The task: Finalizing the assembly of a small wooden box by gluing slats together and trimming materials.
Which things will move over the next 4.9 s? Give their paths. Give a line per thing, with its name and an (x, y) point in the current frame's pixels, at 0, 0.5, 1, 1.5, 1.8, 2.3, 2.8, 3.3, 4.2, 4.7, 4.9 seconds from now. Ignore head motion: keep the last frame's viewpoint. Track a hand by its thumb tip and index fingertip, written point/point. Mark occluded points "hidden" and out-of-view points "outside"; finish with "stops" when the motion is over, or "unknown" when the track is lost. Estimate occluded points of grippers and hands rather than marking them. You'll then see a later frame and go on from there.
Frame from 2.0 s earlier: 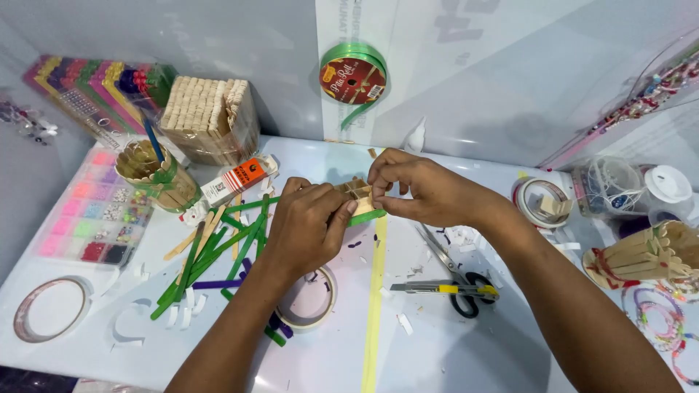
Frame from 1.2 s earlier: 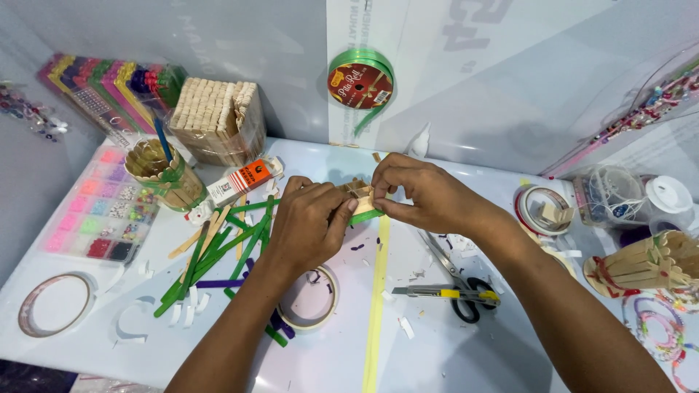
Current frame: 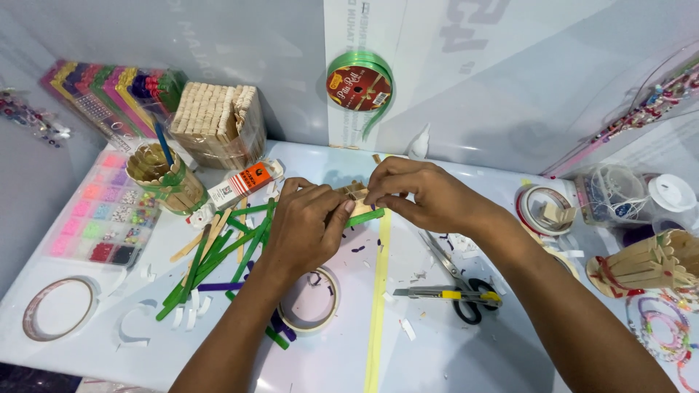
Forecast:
left hand: (350, 201)/(349, 208) (350, 200)/(347, 210) (331, 190)/(352, 199) (330, 189)/(351, 190) (331, 190)/(348, 189) (336, 191)/(349, 189) (337, 191)/(349, 188) (343, 196)/(346, 190) (340, 199)/(336, 205) stops

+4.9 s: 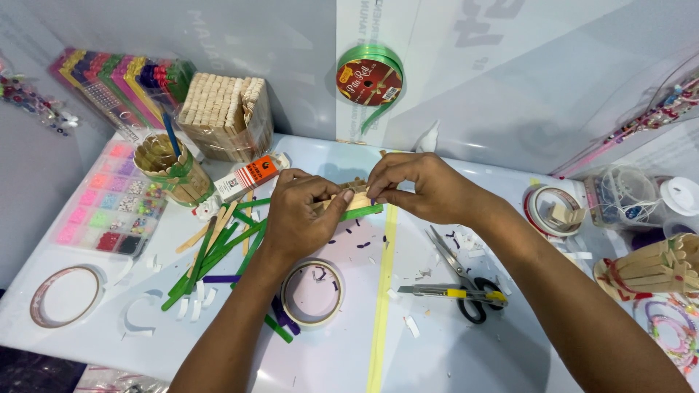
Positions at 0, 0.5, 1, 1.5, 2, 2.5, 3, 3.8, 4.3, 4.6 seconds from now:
right hand: (379, 199)/(368, 198) (376, 202)/(367, 197) (379, 192)/(367, 191) (377, 197)/(369, 195) (378, 199)/(370, 197) (379, 195)/(369, 195) (379, 195)/(369, 196) (373, 202)/(369, 198) (375, 187)/(368, 183) (373, 210)/(372, 205)

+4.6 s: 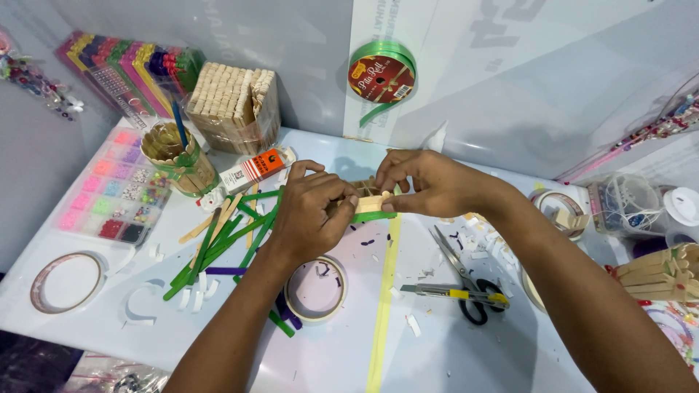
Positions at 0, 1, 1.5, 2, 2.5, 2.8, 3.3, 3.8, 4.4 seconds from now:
small wooden craft-stick box with green trim: (366, 201) (365, 167) (385, 168) (379, 173) (373, 188) (367, 200) (366, 192) (391, 180) (387, 188)
left hand: (353, 196)/(356, 203) (359, 196)/(365, 189) (355, 185)/(345, 159) (346, 180)/(346, 164) (328, 165)/(342, 181) (331, 165)/(351, 188) (322, 160)/(346, 188) (345, 177)/(347, 162) (364, 203)/(352, 206)
right hand: (382, 208)/(381, 202) (397, 207)/(397, 198) (415, 209)/(415, 209) (402, 221)/(403, 204) (404, 210)/(407, 172) (368, 222)/(368, 189) (376, 214)/(377, 185) (421, 194)/(424, 163) (413, 205)/(411, 176)

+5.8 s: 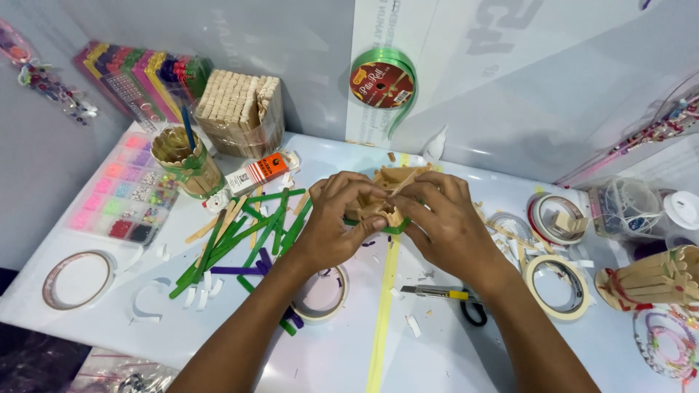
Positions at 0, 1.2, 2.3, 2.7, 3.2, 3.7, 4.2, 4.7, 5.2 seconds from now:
small wooden craft-stick box with green trim: (388, 198) (354, 176) (349, 176) (360, 182) stops
yellow utility knife: (449, 293) (449, 293) (449, 293) (449, 293) (449, 293) (449, 293) (441, 283) (449, 251) (437, 250)
tiny purple stick piece with white backing: hidden hidden (379, 224) (396, 220) (402, 233) (408, 238) (397, 224) (399, 225) (401, 229)
left hand: (387, 220)/(383, 198) (349, 211)/(350, 212) (354, 219)/(361, 207) (358, 222)/(368, 208) (400, 231)/(403, 232) (402, 239)/(405, 238) (389, 223)/(394, 219) (397, 227)/(400, 225) (400, 229)/(404, 227)
right hand: (402, 221)/(391, 203) (359, 233)/(352, 226) (384, 225)/(381, 221) (399, 225)/(395, 216) (410, 236)/(410, 227) (415, 240)/(410, 237) (430, 291)/(428, 281) (425, 246)/(424, 242) (414, 241)/(410, 236)

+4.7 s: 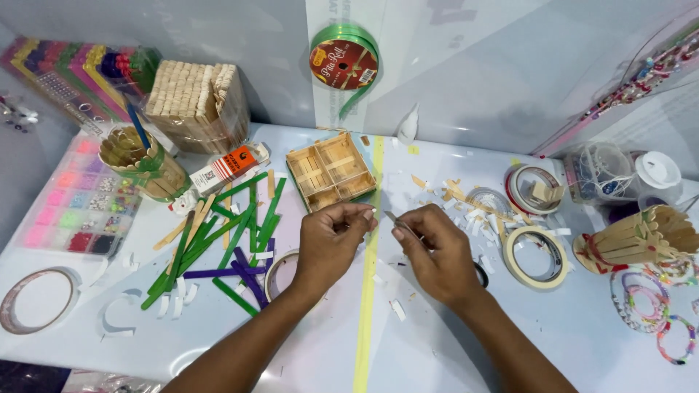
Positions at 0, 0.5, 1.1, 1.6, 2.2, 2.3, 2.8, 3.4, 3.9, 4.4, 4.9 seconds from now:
yellow utility knife: (417, 237) (404, 237) (423, 223) (412, 243) (418, 249) (420, 253) (424, 256) (429, 261) (438, 265) (434, 270) (434, 248)
tiny purple stick piece with white backing: (374, 211) (376, 215) (380, 220) (380, 215) (382, 217) (382, 218) (380, 223) (383, 228) (394, 230) stops
left hand: (371, 214)/(375, 211) (375, 216)/(378, 212) (378, 221)/(381, 218) (375, 215)/(380, 211) (387, 218)/(383, 209) (387, 220)/(384, 211) (383, 225)/(380, 215) (383, 226)/(381, 220) (392, 228)/(397, 228) (391, 231)/(398, 234) (394, 233)/(398, 226)
right hand: (401, 230)/(400, 226) (390, 226)/(385, 222) (413, 212)/(411, 212) (394, 226)/(388, 216) (396, 228)/(386, 216) (397, 230)/(387, 217) (393, 236)/(383, 225) (393, 242)/(385, 230) (415, 220)/(401, 227) (402, 242)/(396, 245) (399, 234)/(399, 237)

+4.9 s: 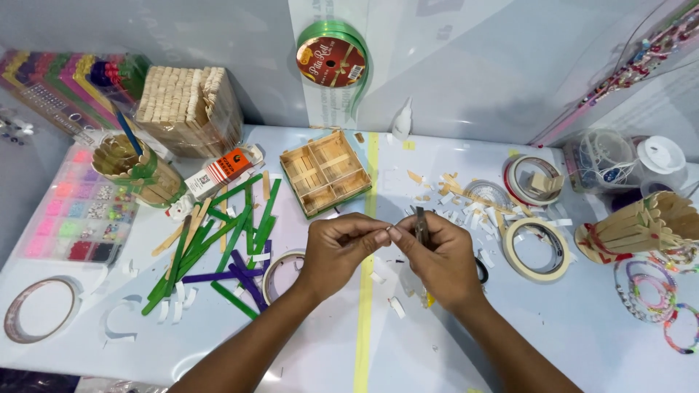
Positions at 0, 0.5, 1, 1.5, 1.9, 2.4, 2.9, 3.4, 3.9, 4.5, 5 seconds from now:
yellow utility knife: (424, 246) (415, 239) (416, 251) (415, 250) (414, 251) (415, 250) (414, 252) (412, 257) (410, 251) (417, 255) (417, 255)
right hand: (394, 231)/(394, 235) (408, 238)/(396, 205) (399, 240)/(393, 214) (398, 239)/(392, 213) (398, 234)/(386, 215) (401, 232)/(388, 213) (399, 235)/(388, 216) (396, 237)/(384, 217) (397, 235)/(386, 220) stops

